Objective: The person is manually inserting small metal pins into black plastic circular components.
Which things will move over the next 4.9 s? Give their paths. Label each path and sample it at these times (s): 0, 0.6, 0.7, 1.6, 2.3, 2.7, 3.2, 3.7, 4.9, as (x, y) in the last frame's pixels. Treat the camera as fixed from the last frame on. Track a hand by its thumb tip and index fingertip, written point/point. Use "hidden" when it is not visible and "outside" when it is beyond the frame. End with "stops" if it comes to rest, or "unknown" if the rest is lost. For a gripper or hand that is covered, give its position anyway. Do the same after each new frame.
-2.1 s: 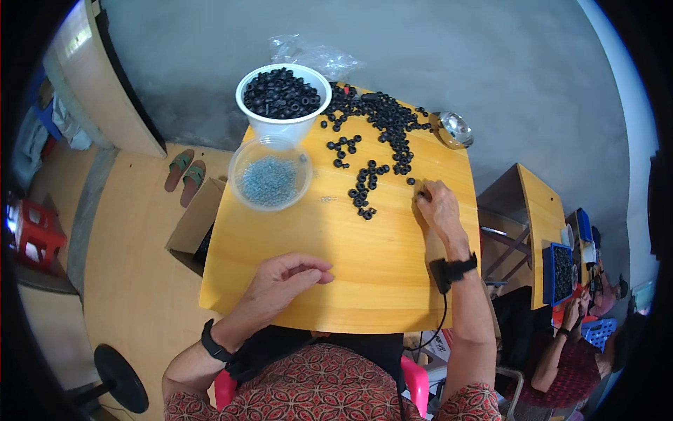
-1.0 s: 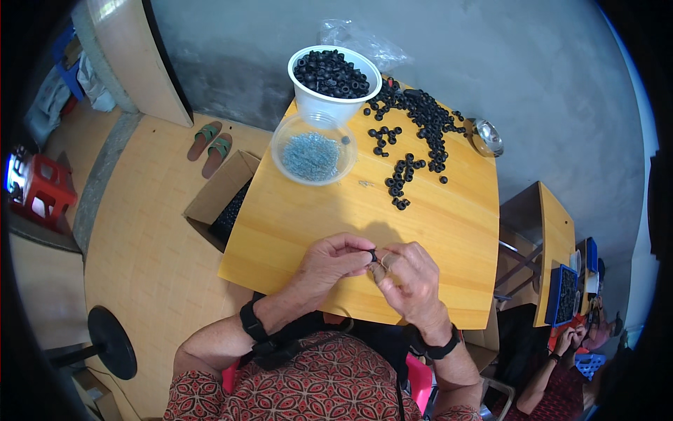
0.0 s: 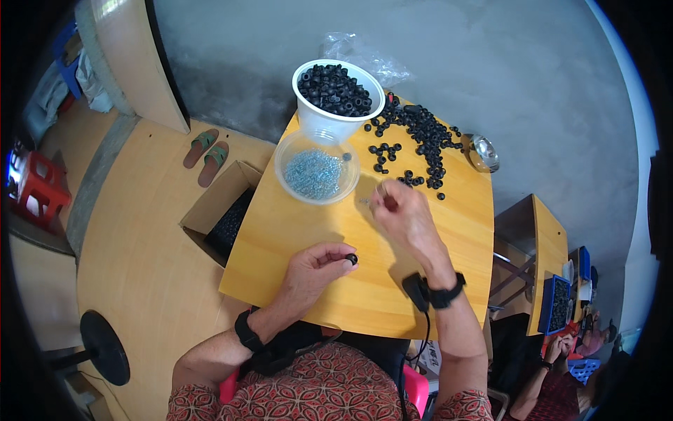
black plastic ring housing: (351, 259) (361, 259) (362, 259) (365, 252) (359, 251) (373, 250) (390, 267) (389, 273) (396, 266)
small black plastic insert: hidden hidden hidden hidden (385, 181) (383, 250) (407, 265) (398, 271) (398, 267)
small metal pin: (371, 203) (369, 259) (371, 262) (367, 253) (363, 253) (375, 259) (393, 268) hidden hidden
left hand: (349, 266)/(351, 253) (359, 268)/(362, 254) (360, 267)/(363, 253) (363, 258)/(366, 250) (357, 256)/(360, 247) (366, 252)/(372, 243) (385, 271)/(391, 260) (384, 277)/(391, 266) (390, 267)/(396, 266)
right hand: (378, 203)/(384, 205) (370, 267)/(374, 258) (377, 268)/(382, 258) (423, 203)/(423, 196) (390, 185)/(392, 183) (386, 259)/(389, 246) (409, 274)/(410, 262) (402, 279)/(402, 266) (394, 279)/(405, 268)

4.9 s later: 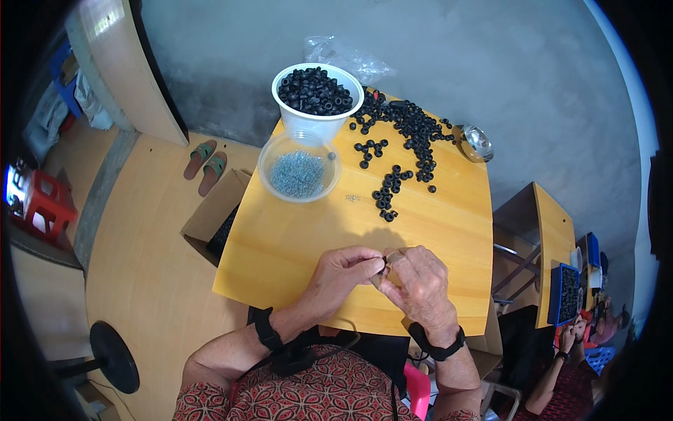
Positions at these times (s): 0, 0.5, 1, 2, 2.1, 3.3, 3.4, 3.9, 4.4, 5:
black plastic ring housing: (383, 262) (385, 266) (374, 269) (328, 247) (259, 222) hidden hidden hidden hidden hidden
small black plastic insert: (385, 263) (387, 266) (376, 269) (330, 247) (261, 222) hidden hidden hidden hidden hidden
black plastic ring housing: (389, 218) (389, 218) (389, 218) (389, 218) (389, 218) (389, 223) (389, 223) (358, 252) (361, 254) (343, 245)
left hand: (377, 264)/(384, 262) (377, 266)/(385, 263) (368, 269)/(376, 270) (320, 256)/(328, 253) (255, 231)/(263, 224) (319, 257)/(328, 254) (321, 257)/(330, 253) (349, 251)/(355, 243) (351, 254)/(354, 249) (338, 249)/(343, 239)
right hand: (383, 276)/(391, 263) (386, 273)/(394, 265) (371, 274)/(383, 272) (361, 267)/(371, 260) (378, 254)/(385, 245) (391, 228)/(394, 219) (390, 228)/(394, 220) (359, 268)/(359, 256) (357, 266)/(361, 257) (366, 199)/(365, 193)

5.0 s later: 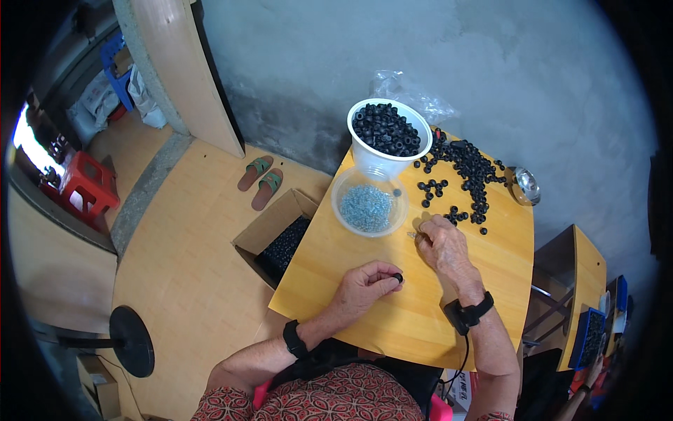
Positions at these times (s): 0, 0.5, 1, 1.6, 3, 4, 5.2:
black plastic ring housing: (397, 278) (394, 274) (403, 282) (399, 281) (413, 275) (422, 283) (425, 283)
small metal pin: (416, 235) (418, 256) (410, 283) (402, 285) hidden hidden hidden
small black plastic insert: (444, 260) (444, 260) (444, 260) (444, 260) (422, 288) (439, 284) (427, 283)
left hand: (394, 281)/(399, 272) (390, 278)/(395, 268) (400, 288)/(404, 276) (396, 285)/(400, 274) (412, 283)/(411, 270) (419, 288)/(422, 278) (419, 286)/(422, 281)
right hand: (423, 236)/(424, 230) (425, 261)/(427, 257) (414, 290)/(419, 288) (410, 299)/(407, 284) (419, 294)/(424, 286) (441, 291)/(447, 294) (426, 301)/(434, 276)

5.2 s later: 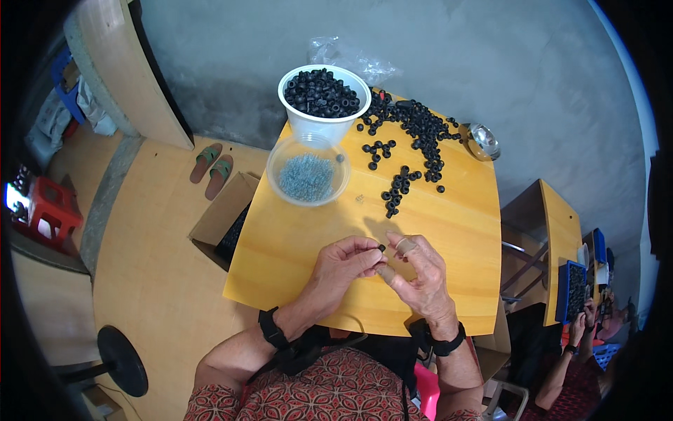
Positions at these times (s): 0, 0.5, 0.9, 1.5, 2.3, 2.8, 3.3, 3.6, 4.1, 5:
black plastic ring housing: (381, 248) (382, 258) (384, 263) (358, 253) hidden hidden hidden hidden hidden hidden
small black plastic insert: (383, 248) (385, 256) (386, 264) (360, 253) hidden hidden hidden hidden hidden hidden
black plastic ring housing: (441, 188) (441, 188) (441, 188) (441, 188) (441, 188) (372, 255) (376, 265) (373, 271) (368, 270) (343, 261)
left hand: (375, 253)/(378, 247) (375, 254)/(382, 252) (378, 262)/(385, 269) (352, 256)/(355, 257) (247, 222)/(256, 215) (351, 262)/(357, 252) (355, 262)/(358, 253) (350, 261)/(355, 259) (354, 262)/(364, 260) (342, 261)/(346, 253)
right hand: (384, 268)/(388, 240) (381, 264)/(390, 255) (383, 267)/(391, 261) (369, 269)/(376, 260) (453, 192)/(455, 187) (374, 265)/(378, 256) (367, 275)/(370, 262) (369, 282)/(374, 269) (367, 276)/(372, 264) (374, 206)/(375, 201)

